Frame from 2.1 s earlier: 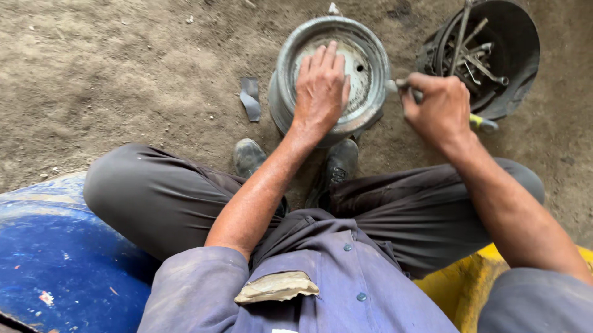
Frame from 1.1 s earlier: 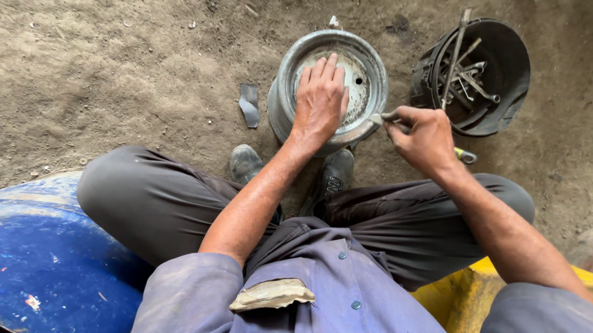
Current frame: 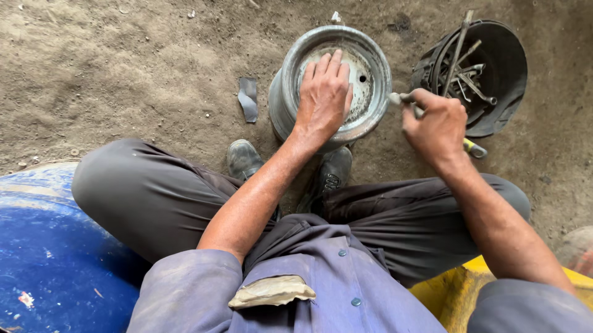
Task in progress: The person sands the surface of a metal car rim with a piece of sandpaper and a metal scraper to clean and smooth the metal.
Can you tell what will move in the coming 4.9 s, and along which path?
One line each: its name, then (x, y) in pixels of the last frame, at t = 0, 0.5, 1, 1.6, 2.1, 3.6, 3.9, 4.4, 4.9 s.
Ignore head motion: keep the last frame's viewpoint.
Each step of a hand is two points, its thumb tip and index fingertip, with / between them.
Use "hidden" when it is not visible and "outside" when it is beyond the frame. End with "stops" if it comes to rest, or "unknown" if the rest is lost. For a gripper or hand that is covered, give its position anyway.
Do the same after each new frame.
metal scraper with yellow and grey handle: (438, 126) (424, 139) (416, 146) (435, 118) (434, 124) (442, 106) (441, 104) (450, 96) (440, 128)
right hand: (403, 108)/(397, 110) (398, 110)/(391, 108) (394, 114)/(391, 115) (394, 109)/(390, 109) (391, 116)/(386, 109) (394, 117)/(387, 108) (393, 117)/(386, 106) (404, 108)/(393, 102) (405, 111)/(399, 111)

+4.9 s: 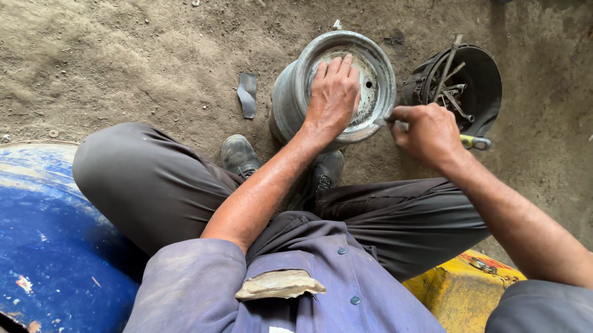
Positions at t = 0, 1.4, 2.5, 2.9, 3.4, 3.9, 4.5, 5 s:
metal scraper with yellow and grey handle: (433, 133) (446, 98) (447, 104) (448, 93) (444, 96) (435, 120) (438, 113) (442, 114)
right hand: (401, 115)/(395, 115) (403, 101)/(392, 97) (410, 102)/(397, 99) (412, 92)/(396, 89) (405, 91)/(401, 88) (396, 114)/(387, 110) (398, 108)/(389, 103) (405, 102)/(397, 101)

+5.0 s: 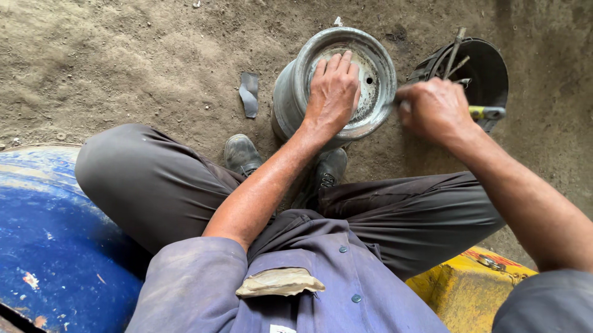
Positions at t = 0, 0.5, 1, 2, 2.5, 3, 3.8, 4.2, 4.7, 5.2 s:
metal scraper with yellow and grey handle: (446, 108) (447, 87) (444, 97) (445, 78) (431, 113) (418, 135) (408, 118) (411, 110) (432, 99) (429, 108)
left hand: (354, 84)/(351, 67) (353, 83)/(349, 68) (352, 84)/(349, 68) (353, 87)/(349, 71) (350, 85)/(347, 70) (325, 47)/(316, 17) (304, 55)/(294, 55) (307, 80)/(295, 78) (332, 78)/(324, 43) (332, 76)/(322, 45)
right hand: (408, 98)/(399, 97) (403, 81)/(401, 81) (405, 89)/(402, 89) (402, 73)/(404, 79) (398, 105)/(398, 104) (385, 123)/(384, 123) (395, 85)/(392, 92) (400, 75)/(397, 78) (399, 80)/(396, 77) (393, 97)/(389, 98)

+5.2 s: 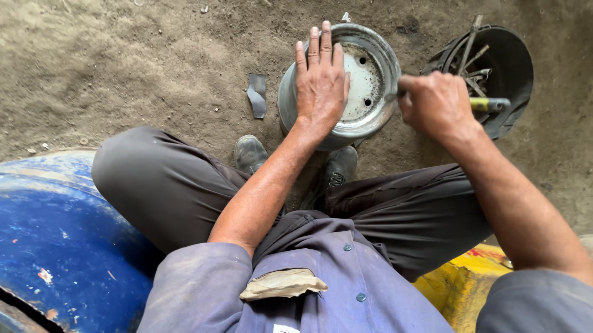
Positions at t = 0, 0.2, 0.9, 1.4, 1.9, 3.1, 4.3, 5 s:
metal scraper with yellow and grey handle: (448, 101) (453, 101) (450, 107) (454, 97) (446, 108) (445, 113) (446, 109) (441, 121)
right hand: (409, 91)/(406, 92) (410, 85)/(411, 86) (405, 96)/(405, 95) (409, 91)/(410, 90) (404, 96)/(400, 94) (399, 104)/(395, 101) (402, 101)/(397, 100) (401, 108)/(400, 99)

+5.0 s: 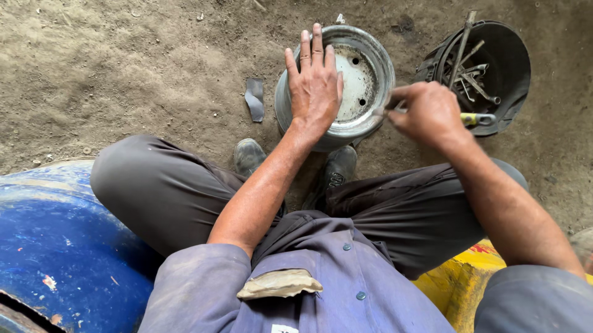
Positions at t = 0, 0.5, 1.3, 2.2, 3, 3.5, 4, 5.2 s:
metal scraper with yellow and grey handle: (435, 116) (442, 106) (424, 118) (441, 104) (440, 113) (423, 116) (440, 107) (428, 114)
right hand: (395, 105)/(394, 96) (403, 89)/(408, 93) (396, 98)/(400, 105) (405, 88)/(406, 93) (399, 101)/(406, 106) (389, 115)/(379, 107) (388, 111)/(390, 103) (393, 94)/(404, 83)

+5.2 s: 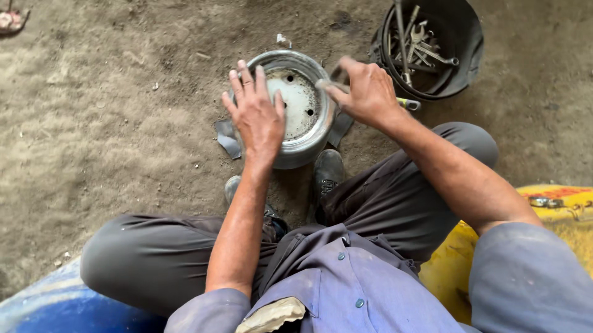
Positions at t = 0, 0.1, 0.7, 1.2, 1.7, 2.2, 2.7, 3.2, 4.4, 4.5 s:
silver metal wheel rim: (284, 106) (285, 108) (293, 113) (292, 111) (273, 110) (272, 106) stops
metal scraper with yellow and grey handle: (368, 95) (365, 105) (361, 112) (365, 81) (367, 77) (372, 86) (374, 76) (357, 87) (378, 67) (375, 68)
left hand: (277, 93)/(255, 68) (272, 86)/(249, 60) (257, 93)/(251, 96) (252, 110)/(242, 118) (257, 94)/(226, 70) (261, 91)/(226, 66) stops
right hand: (326, 91)/(334, 75) (321, 100)/(339, 78) (332, 105)/(342, 105) (323, 78)/(338, 76) (324, 74)/(332, 75) (327, 90)/(331, 88) (332, 77)/(334, 79) (325, 74)/(332, 77) (332, 62)/(343, 63) (326, 65)/(340, 69)

